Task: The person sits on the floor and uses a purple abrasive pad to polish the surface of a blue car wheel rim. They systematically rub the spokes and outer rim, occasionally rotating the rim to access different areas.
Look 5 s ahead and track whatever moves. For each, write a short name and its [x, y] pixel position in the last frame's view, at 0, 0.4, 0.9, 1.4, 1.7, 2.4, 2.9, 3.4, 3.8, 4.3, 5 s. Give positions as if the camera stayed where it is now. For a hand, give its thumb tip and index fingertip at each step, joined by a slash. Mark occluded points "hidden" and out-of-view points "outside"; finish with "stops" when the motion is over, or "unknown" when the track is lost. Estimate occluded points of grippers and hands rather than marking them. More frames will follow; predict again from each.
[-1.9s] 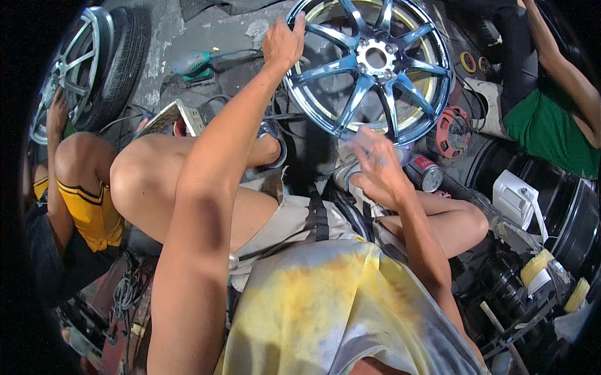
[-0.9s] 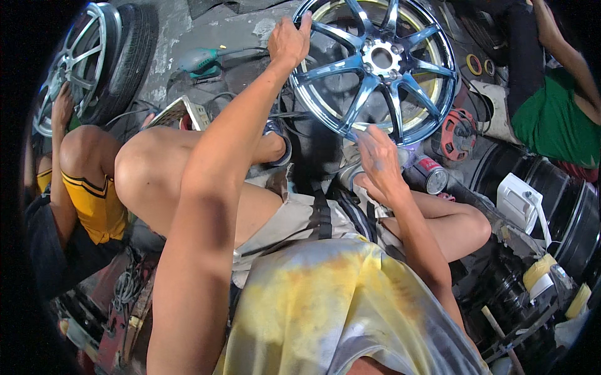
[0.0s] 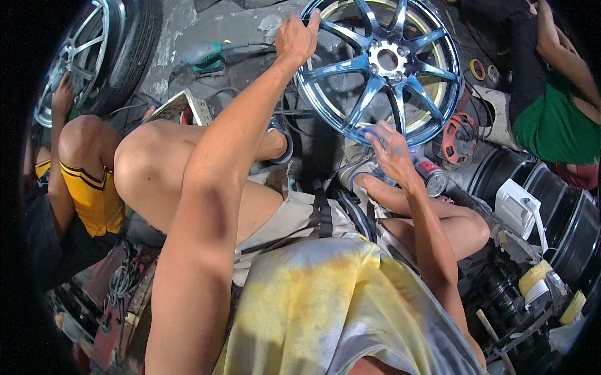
right hand: [369, 135]/[368, 131] [371, 148]/[364, 137] [370, 150]/[365, 137] [372, 153]/[366, 138] [368, 153]/[362, 136] [366, 147]/[362, 138] [362, 143]/[361, 137] [367, 145]/[369, 143] [363, 142]/[361, 137] [364, 139]/[365, 136] [364, 137]/[363, 131]

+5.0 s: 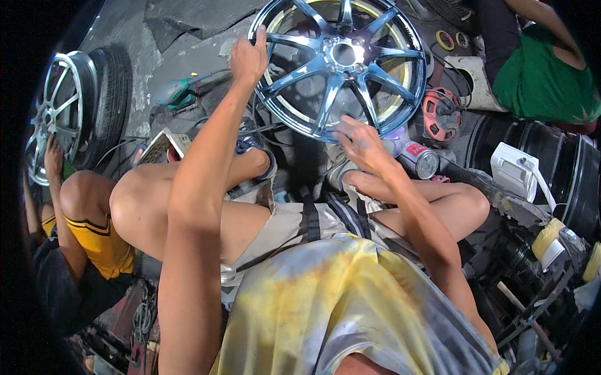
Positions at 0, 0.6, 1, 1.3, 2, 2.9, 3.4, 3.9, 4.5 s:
purple abrasive pad: [334, 134] [335, 136] [335, 140] [336, 136] [321, 148] [356, 124] [338, 140] [288, 104] [251, 47]
left hand: [264, 28]/[249, 42] [266, 27]/[251, 42] [263, 29]/[249, 42] [265, 29]/[251, 43] [265, 27]/[250, 42] [262, 24]/[254, 23] [332, 147]/[330, 134] [286, 111]/[282, 99] [255, 49]/[250, 55]
right hand: [339, 137]/[338, 131] [339, 139]/[338, 132] [350, 161]/[339, 140] [343, 145]/[340, 139] [332, 164]/[327, 159] [356, 130]/[356, 132] [342, 149]/[344, 152] [405, 111]/[401, 113] [373, 120]/[368, 129]

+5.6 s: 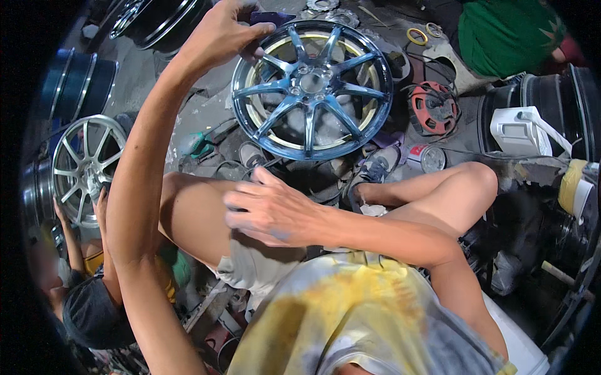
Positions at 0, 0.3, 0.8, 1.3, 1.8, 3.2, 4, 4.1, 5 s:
purple abrasive pad: [270, 18] [331, 24] [371, 130] [379, 121] [380, 114] [375, 118] [378, 108] [374, 121] [378, 118]
left hand: [273, 25]/[263, 30] [331, 35]/[326, 33] [367, 140]/[366, 132] [378, 130]/[380, 121] [378, 122]/[379, 115] [374, 123]/[376, 114] [373, 122]/[377, 112] [371, 130]/[375, 118] [378, 124]/[381, 115]
right hand: [248, 229]/[241, 221] [310, 165]/[304, 156] [381, 48]/[380, 55] [382, 47]/[378, 58] [383, 47]/[379, 57] [378, 48]/[374, 60] [376, 48]/[376, 58] stops

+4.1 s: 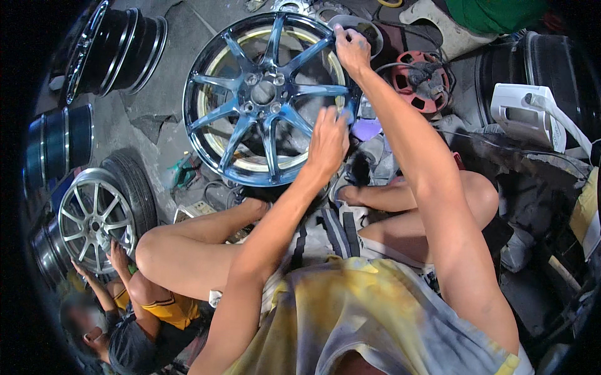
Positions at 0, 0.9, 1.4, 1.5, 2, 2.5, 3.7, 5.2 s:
blue chrome wheel rim: [268, 96] [269, 94] [267, 93] [265, 92] [269, 92] [266, 92] [244, 105] [244, 105]
purple abrasive pad: [347, 115] [351, 111] [350, 110] [348, 102] [344, 120] [348, 100] [197, 138] [293, 173]
left hand: [345, 126]/[347, 112] [351, 118]/[353, 107] [348, 125]/[350, 110] [347, 118]/[349, 104] [343, 125]/[344, 117] [344, 120]/[347, 106] [197, 139]/[196, 131] [284, 173]/[288, 167]
right hand: [336, 25]/[341, 35] [339, 25]/[345, 32] [335, 24]/[341, 33] [335, 23]/[341, 32] [335, 24]/[342, 32] [333, 25]/[340, 33] [376, 110]/[358, 96] [304, 179]/[305, 166]

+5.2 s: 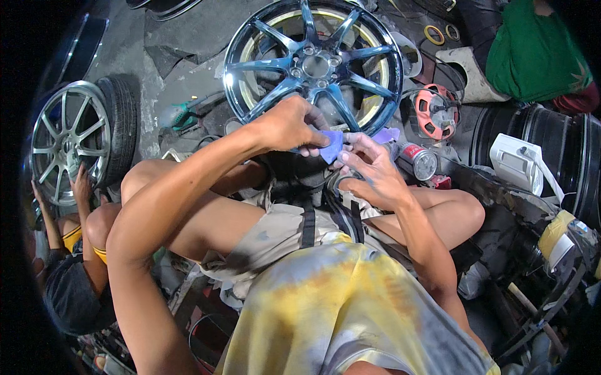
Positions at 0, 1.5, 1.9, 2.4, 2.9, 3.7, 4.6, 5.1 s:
blue chrome wheel rim: [315, 72] [315, 72] [312, 60] stops
purple abrasive pad: [331, 146] [350, 98] [325, 132] [325, 133] [312, 133] [322, 135] [329, 131] [310, 125]
left hand: [324, 142]/[326, 139] [227, 48]/[226, 52] [240, 47]/[231, 58] stops
right hand: [342, 154]/[340, 144] [345, 97]/[348, 100] [327, 139]/[323, 128] [329, 144]/[320, 132] [325, 143]/[314, 132] [329, 142]/[320, 133] [331, 135]/[329, 133] [319, 130]/[318, 128]

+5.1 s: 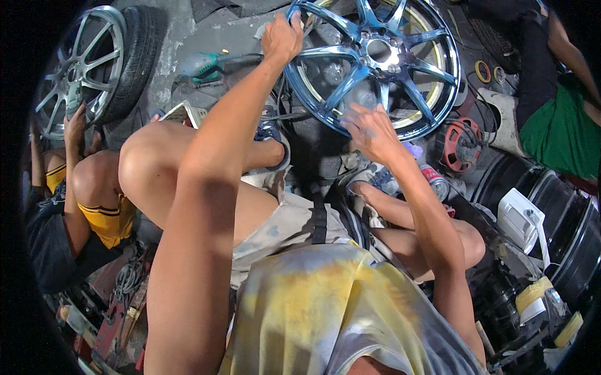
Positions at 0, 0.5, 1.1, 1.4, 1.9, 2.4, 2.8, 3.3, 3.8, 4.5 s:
purple abrasive pad: [347, 122] [363, 138] [356, 134] [351, 122] [374, 120] [352, 124] [351, 126] [336, 116] [358, 113] [351, 131]
right hand: [356, 131]/[354, 128] [366, 146]/[357, 136] [361, 142]/[351, 133] [355, 128]/[349, 119] [372, 120]/[368, 120] [347, 128]/[354, 116] [342, 126]/[349, 121] [332, 120]/[342, 114] [351, 114]/[358, 116] [351, 139]/[353, 131]

